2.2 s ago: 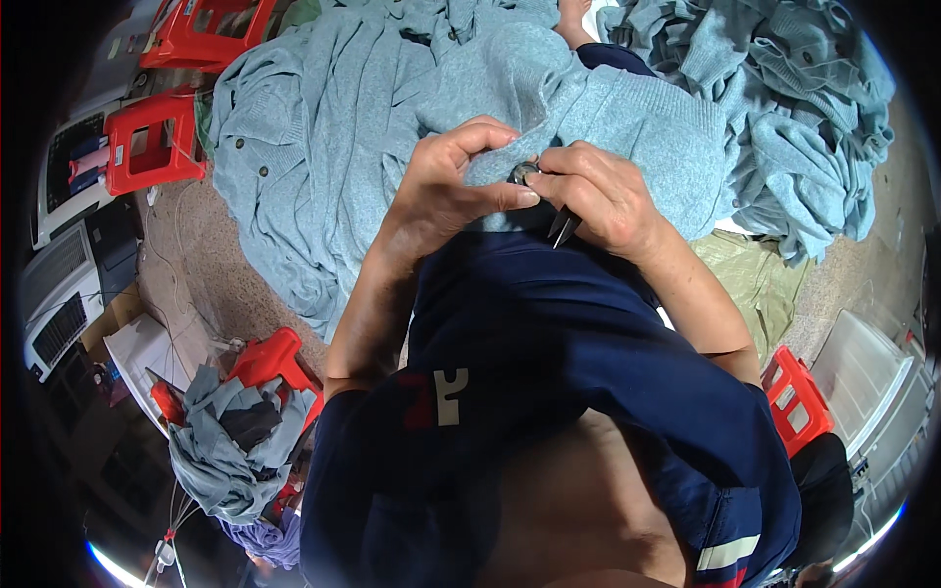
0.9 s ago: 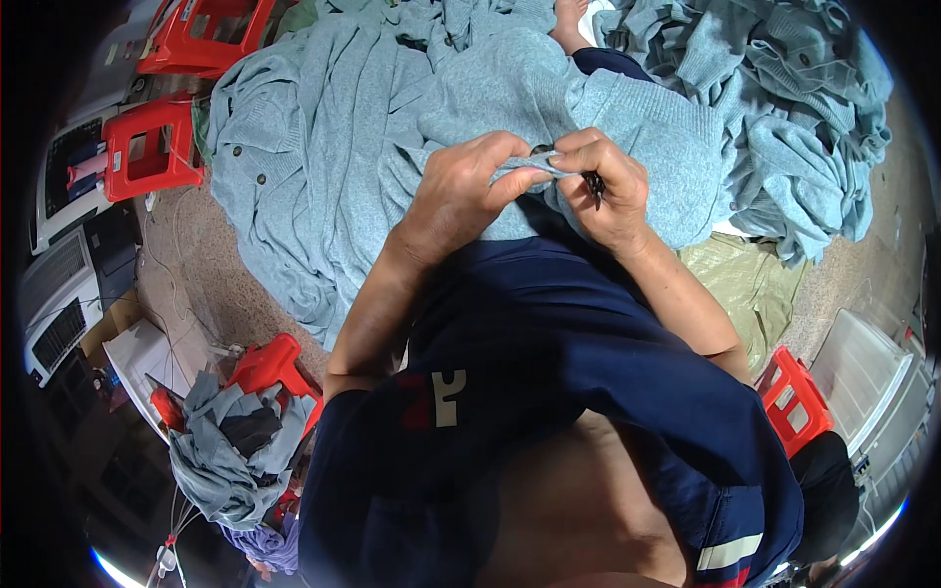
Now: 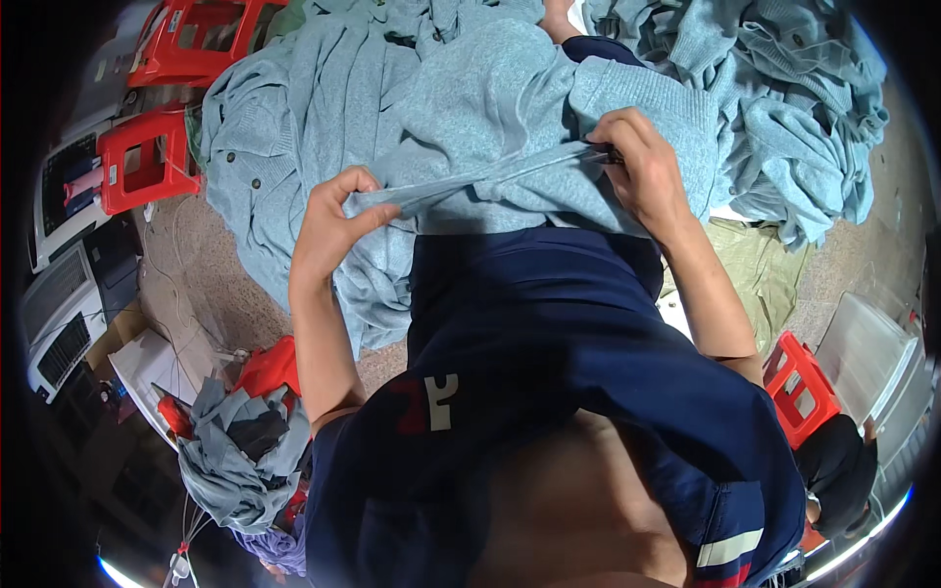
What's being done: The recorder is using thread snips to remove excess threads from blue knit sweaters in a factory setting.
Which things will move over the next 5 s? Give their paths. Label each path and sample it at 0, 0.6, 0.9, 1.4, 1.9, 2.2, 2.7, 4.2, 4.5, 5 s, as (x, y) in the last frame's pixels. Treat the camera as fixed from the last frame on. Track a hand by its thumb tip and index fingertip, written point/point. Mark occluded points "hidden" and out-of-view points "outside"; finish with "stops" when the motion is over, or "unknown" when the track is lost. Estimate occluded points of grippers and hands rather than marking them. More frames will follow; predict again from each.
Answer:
black thread snips: (612, 156) (558, 215) (555, 183) (592, 167) (625, 154) (568, 223) (544, 189) hidden (498, 199) (514, 167)
blue knit buttoned sweater: (537, 132) (542, 118) (541, 113) (536, 126) (524, 133) (537, 120) (543, 109) (634, 153) (506, 93) (510, 112)
left hand: (395, 213)/(382, 204) (509, 207)/(502, 163) (513, 190)/(491, 158) (470, 181)/(454, 173) (412, 211)/(408, 197) (506, 172)/(509, 157) (506, 202)/(492, 161) (402, 138)/(406, 103) (426, 139)/(449, 121) (475, 199)/(452, 160)
right hand: (599, 165)/(593, 149) (528, 185)/(524, 172) (518, 176)/(528, 160) (566, 157)/(561, 141) (616, 148)/(592, 120) (540, 186)/(544, 183) (504, 183)/(519, 163) (482, 161)/(465, 151) (488, 166)/(472, 154) (471, 178)/(470, 147)

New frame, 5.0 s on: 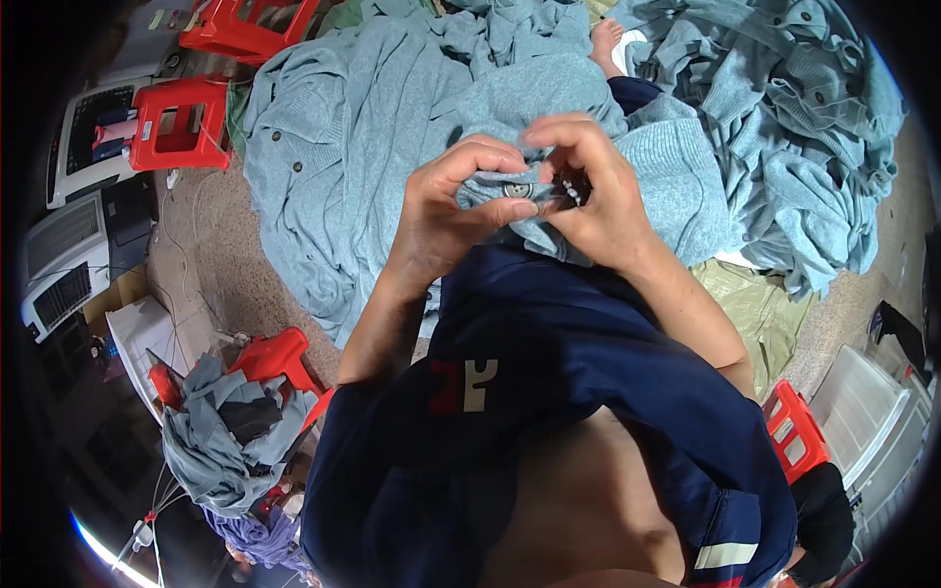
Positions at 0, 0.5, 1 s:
left hand: (532, 211)/(517, 173) (525, 221)/(506, 199) (460, 167)/(456, 161)
right hand: (530, 192)/(536, 164) (541, 203)/(552, 186) (528, 207)/(520, 191)

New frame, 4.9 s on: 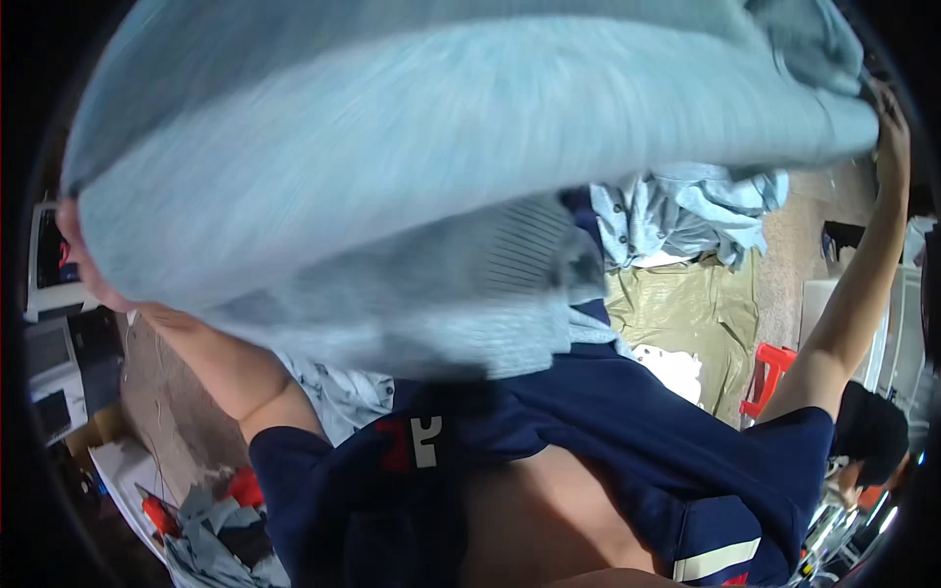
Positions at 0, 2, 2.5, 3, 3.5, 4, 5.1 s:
blue knit buttoned sweater: (456, 169) (620, 181) (572, 185) (556, 191) (446, 131) (499, 214) (473, 227)
left hand: (152, 176)/(143, 133) (158, 161)/(134, 161) (450, 244)/(437, 215) (370, 253)/(360, 256) (182, 211)/(191, 191) (391, 218)/(391, 220) (368, 232)/(369, 225)

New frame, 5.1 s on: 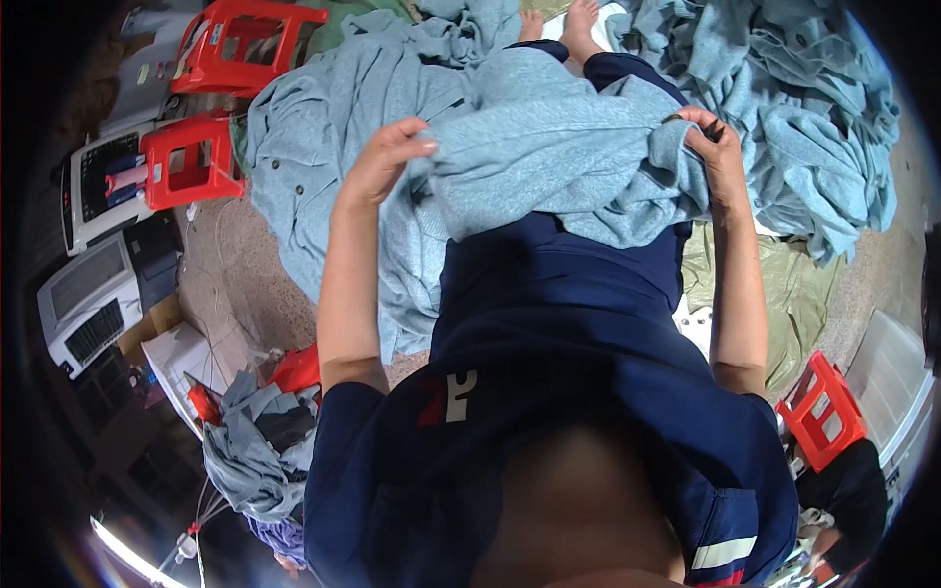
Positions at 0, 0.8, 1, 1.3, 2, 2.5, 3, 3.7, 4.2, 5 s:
black thread snips: (713, 132) (634, 245) (627, 233) (617, 188) (630, 170) (670, 184) (683, 174) (699, 236) (704, 226) (634, 182)
blue knit buttoned sweater: (551, 154) (588, 134) (585, 133) (580, 118) (591, 109) (571, 144) (552, 143) (561, 131) (586, 147) (588, 114)
left hand: (427, 146)/(429, 138) (595, 182)/(594, 165) (591, 204)/(590, 163) (584, 188)/(581, 155) (582, 159)/(566, 153) (470, 155)/(454, 152) (451, 134)/(438, 133) (574, 151)/(578, 155) (558, 95)/(554, 104) (591, 177)/(585, 135)
right hand: (679, 131)/(672, 119) (607, 207)/(611, 197) (596, 201)/(605, 187) (588, 178)/(590, 147) (600, 164)/(612, 153) (668, 187)/(662, 162) (681, 174)/(669, 154) (694, 192)/(695, 174) (675, 178)/(671, 153) (587, 174)/(604, 142)

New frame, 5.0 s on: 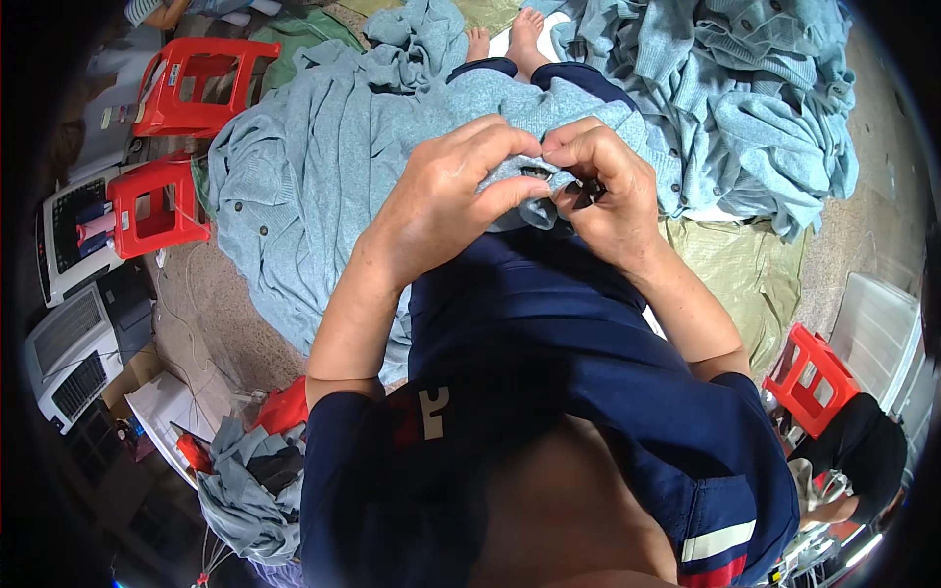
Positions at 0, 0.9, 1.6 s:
black thread snips: (588, 191) (626, 167) (606, 230)
blue knit buttoned sweater: (537, 129) (528, 153) (546, 139)
left hand: (544, 192)/(534, 152) (455, 179)/(440, 168) (541, 157)/(545, 136)
right hand: (541, 188)/(554, 156) (621, 171)/(615, 149) (578, 183)/(573, 164)

